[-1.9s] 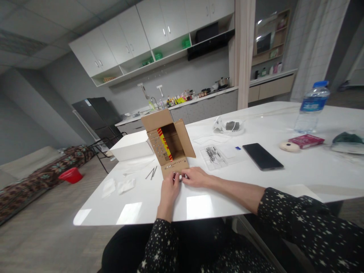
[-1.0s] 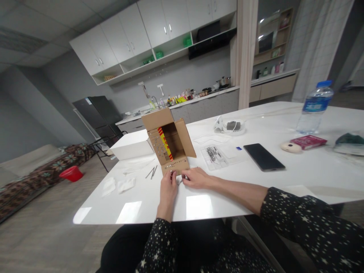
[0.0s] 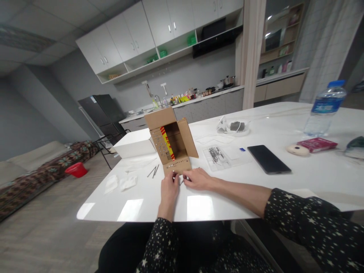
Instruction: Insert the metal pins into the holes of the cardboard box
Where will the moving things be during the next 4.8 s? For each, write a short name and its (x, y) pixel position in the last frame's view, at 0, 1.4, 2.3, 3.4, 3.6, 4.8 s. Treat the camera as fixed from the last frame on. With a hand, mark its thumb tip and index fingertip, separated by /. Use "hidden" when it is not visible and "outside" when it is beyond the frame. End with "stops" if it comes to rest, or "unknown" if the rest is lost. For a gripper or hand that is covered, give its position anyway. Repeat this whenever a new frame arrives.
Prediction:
left hand: (177, 175)/(179, 175) (176, 166)/(175, 159) (176, 165)/(174, 161) (173, 166)/(172, 163) (173, 166)/(172, 163) (176, 168)/(177, 166)

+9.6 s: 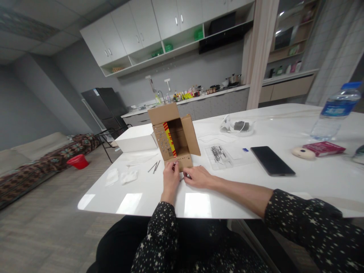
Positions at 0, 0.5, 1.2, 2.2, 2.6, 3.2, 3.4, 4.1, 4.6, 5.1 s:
left hand: (177, 164)/(179, 163) (176, 163)/(178, 163) (175, 163)/(177, 163) (173, 164)/(175, 161) (174, 164)/(176, 162) (175, 164)/(177, 161) (176, 164)/(177, 161) (179, 162)/(182, 160) (180, 160)/(181, 159) (180, 160)/(181, 153)

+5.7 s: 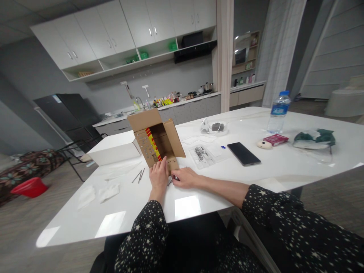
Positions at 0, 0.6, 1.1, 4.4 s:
left hand: (166, 165)/(166, 158) (162, 162)/(161, 164) (156, 161)/(157, 168) unknown

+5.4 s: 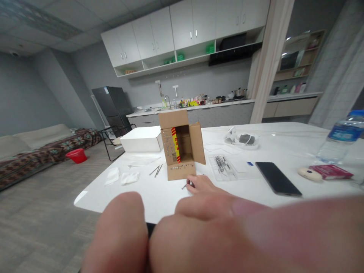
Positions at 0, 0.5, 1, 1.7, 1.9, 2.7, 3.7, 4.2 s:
thin dark metal pin: (185, 186) (185, 185) (189, 182) (186, 184) (186, 184) (191, 180) (196, 178) (196, 178)
right hand: (190, 186)/(188, 186) (190, 186)/(189, 186) (189, 186)/(188, 186) (189, 185)/(189, 185) (189, 185)/(189, 185) (193, 177)/(192, 178) (189, 193)/(186, 194) (194, 199)/(193, 200)

